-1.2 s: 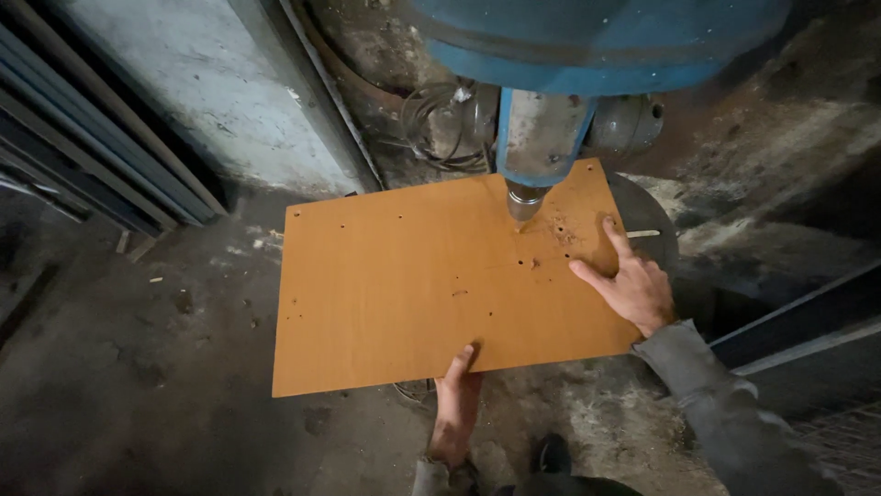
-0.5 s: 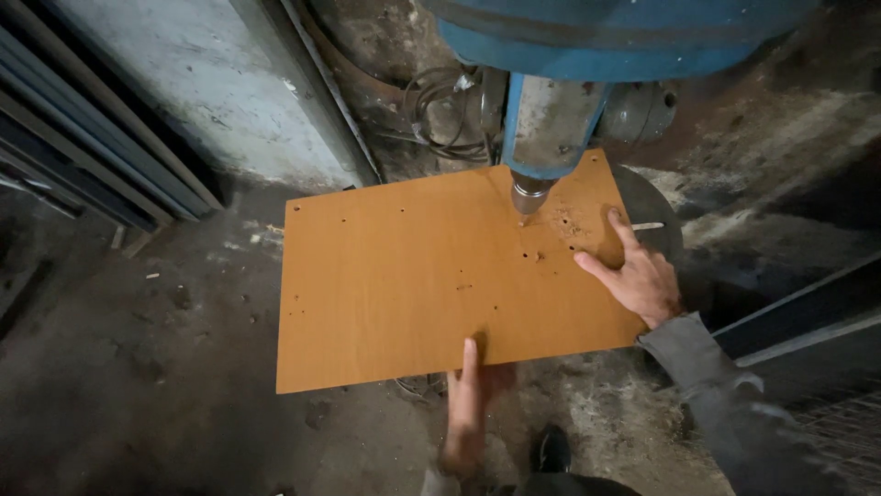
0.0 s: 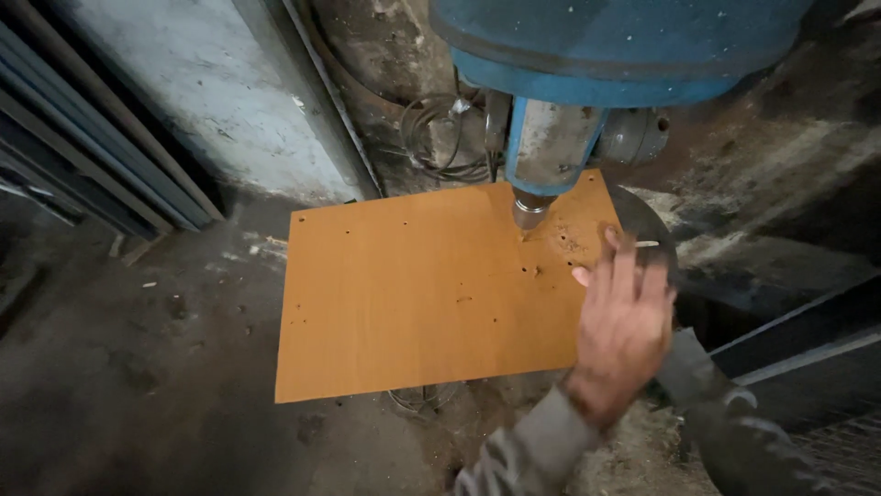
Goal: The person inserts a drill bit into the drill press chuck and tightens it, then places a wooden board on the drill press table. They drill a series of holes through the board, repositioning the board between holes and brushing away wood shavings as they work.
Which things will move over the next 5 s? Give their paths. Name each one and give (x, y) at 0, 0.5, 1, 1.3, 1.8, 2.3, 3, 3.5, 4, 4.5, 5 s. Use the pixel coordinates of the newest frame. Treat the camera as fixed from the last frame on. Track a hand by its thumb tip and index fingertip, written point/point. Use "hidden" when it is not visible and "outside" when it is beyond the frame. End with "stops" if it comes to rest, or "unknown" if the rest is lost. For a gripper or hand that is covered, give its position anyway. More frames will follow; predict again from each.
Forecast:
drill press feed handle with grey hub: (635, 135) (635, 135) (635, 135) (635, 135) (632, 123) (638, 129) (628, 135) (624, 137) (621, 136) (616, 139) (613, 142)
left hand: (677, 296)/(657, 251) (626, 268)/(600, 242) (631, 285)/(599, 258) (654, 303)/(591, 237) (659, 321)/(617, 242) (655, 320)/(622, 246) stops
right hand: (562, 272)/(559, 234) (611, 276)/(608, 237) (654, 195)/(659, 179) outside (703, 46)/(681, 17) (661, 66)/(666, 36) (654, 69)/(657, 39) (656, 78)/(658, 58) (645, 90)/(722, 29) (648, 112)/(780, 74) (648, 123)/(748, 117)

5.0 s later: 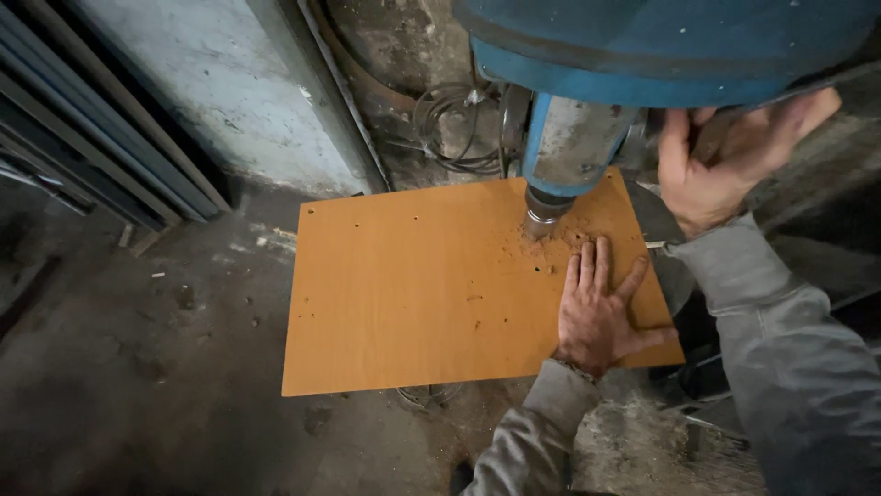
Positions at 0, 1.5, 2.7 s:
orange-brown wooden board: (472, 284) (469, 287) (492, 296)
drill press feed handle with grey hub: (643, 142) (669, 139) (669, 139)
left hand: (676, 335)/(642, 253) (493, 184)/(488, 146) (318, 314)/(307, 307)
right hand: (680, 122)/(797, 119) (656, 306)/(662, 313) (676, 330)/(678, 323)

